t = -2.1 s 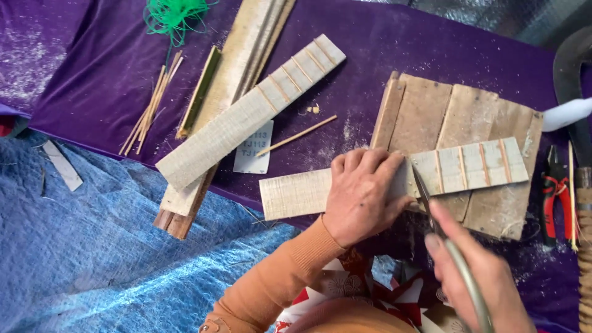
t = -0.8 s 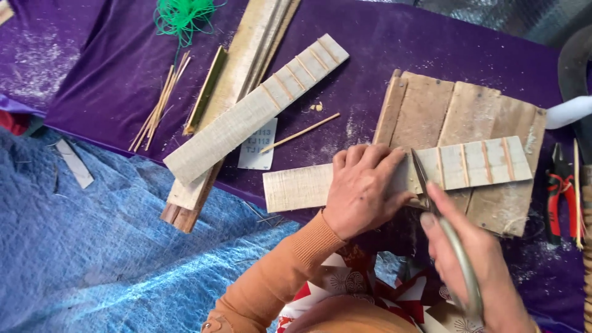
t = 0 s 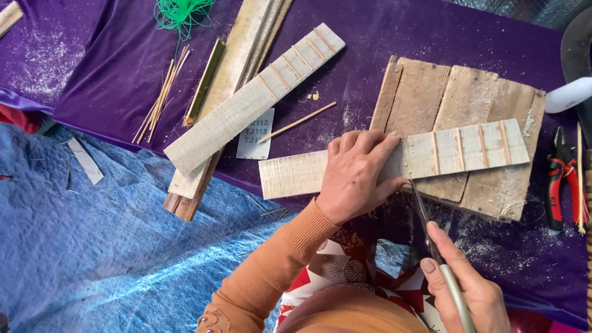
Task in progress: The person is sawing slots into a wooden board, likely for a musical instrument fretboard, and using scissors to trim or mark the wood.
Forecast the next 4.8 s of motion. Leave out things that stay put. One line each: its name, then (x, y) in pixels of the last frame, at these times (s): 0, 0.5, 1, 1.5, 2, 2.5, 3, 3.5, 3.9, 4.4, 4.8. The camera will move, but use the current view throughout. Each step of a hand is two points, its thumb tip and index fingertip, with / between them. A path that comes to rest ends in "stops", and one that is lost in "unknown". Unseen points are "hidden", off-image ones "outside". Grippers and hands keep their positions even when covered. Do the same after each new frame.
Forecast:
large metal scissors with grey handles: (442, 264) (441, 260) (443, 252) (441, 253) (436, 248) (434, 245) (443, 251) (450, 261) (467, 262) (458, 271) (454, 254)
pale wooden fretboard with four frets: (395, 161) (393, 159) (393, 158) (394, 160) (393, 161) (395, 159) (393, 159) (389, 160) (390, 162) (388, 166) (380, 172)
left hand: (404, 182)/(397, 133) (401, 182)/(396, 133) (400, 182)/(397, 133) (403, 183)/(398, 133) (403, 182)/(397, 134) (403, 183)/(397, 135) (411, 183)/(395, 135) (404, 184)/(394, 133) (404, 199)/(394, 130) (387, 190)/(378, 138) (387, 194)/(377, 141)
right hand: (428, 274)/(433, 233) (427, 269)/(431, 228) (428, 262)/(432, 219) (466, 255)/(440, 219) (456, 251)/(433, 217) (453, 248)/(436, 215) (434, 270)/(433, 228) (421, 291)/(450, 232) (478, 264)/(460, 243) (436, 292)/(462, 251) (442, 267)/(457, 230)

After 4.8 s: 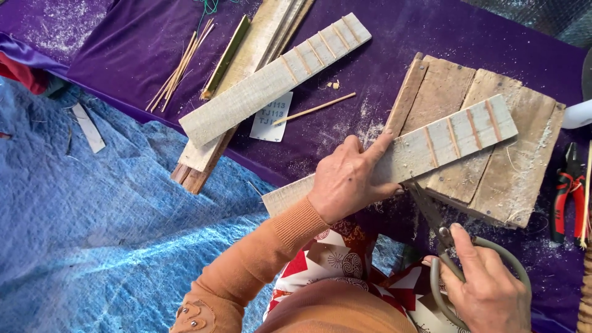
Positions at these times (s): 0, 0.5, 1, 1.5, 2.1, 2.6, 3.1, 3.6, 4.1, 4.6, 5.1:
large metal scissors with grey handles: (452, 249) (438, 250) (436, 244) (429, 233) (429, 235) (438, 245) (434, 235) (426, 223) (436, 246) (430, 217) (434, 241)
pale wooden fretboard with four frets: (391, 162) (394, 157) (400, 148) (398, 148) (403, 147) (397, 148) stops
left hand: (395, 184)/(392, 130) (394, 177)/(401, 123) (403, 169)/(405, 122) (405, 167)/(404, 122) (401, 166)/(408, 122) (402, 168)/(405, 123) (405, 168)/(408, 123) (401, 167)/(409, 124) (407, 168)/(408, 122) stops
right hand: (439, 261)/(459, 226) (454, 252)/(422, 244) (445, 251)/(416, 242) (446, 239)/(409, 229) (449, 239)/(414, 230) (457, 249)/(416, 242) (455, 241)/(413, 235) (451, 229)/(409, 215) (456, 252)/(416, 239) (455, 217)/(424, 189) (465, 239)/(429, 215)

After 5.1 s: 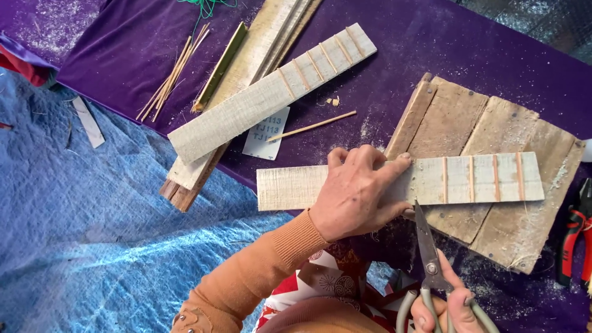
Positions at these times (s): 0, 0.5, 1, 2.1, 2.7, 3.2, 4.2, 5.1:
right hand: (468, 286)/(431, 249) (466, 285)/(433, 249) (460, 280)/(429, 242) (461, 285)/(425, 241) (463, 286)/(429, 244) (414, 294)/(419, 251) (453, 287)/(425, 242) (438, 299)/(438, 252)

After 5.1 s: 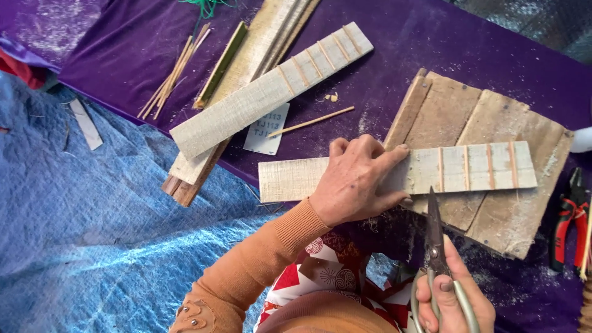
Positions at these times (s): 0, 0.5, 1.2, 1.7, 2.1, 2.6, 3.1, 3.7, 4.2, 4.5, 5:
large metal scissors with grey handles: (437, 265) (438, 269) (436, 270) (431, 266) (434, 270) (428, 274) (430, 265) (428, 260) (426, 268) (430, 269) (435, 268)
right hand: (437, 279)/(436, 237) (423, 282)/(436, 241) (422, 283)/(437, 243) (416, 278)/(432, 238) (416, 281)/(435, 238) (410, 283)/(430, 241) (412, 271)/(428, 227) (411, 274)/(432, 229) (408, 282)/(430, 237) (413, 281)/(433, 236) (417, 279)/(434, 235)

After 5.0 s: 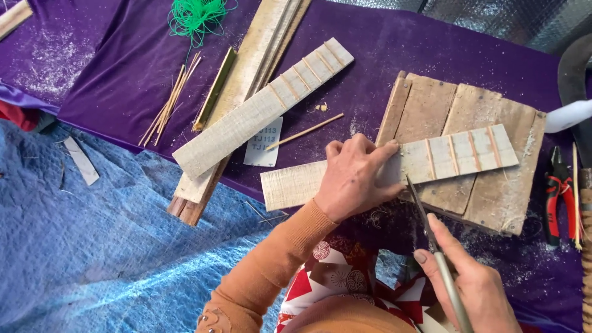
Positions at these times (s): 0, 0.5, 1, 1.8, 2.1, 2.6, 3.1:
large metal scissors with grey handles: (438, 252) (450, 288) (498, 277) (493, 169) (493, 180) (478, 156) (468, 175)
left hand: (399, 183)/(399, 143) (432, 259)/(447, 244) (449, 242)/(465, 248) (394, 198)/(376, 140) (396, 189)/(386, 141) (398, 187)/(384, 136) (401, 190)/(387, 137)
right hand: (422, 264)/(433, 221) (471, 298)/(435, 255) (507, 251)/(521, 289) (456, 167)/(457, 160) (432, 173)/(430, 162) (417, 147)/(424, 142) (413, 154)/(421, 146)

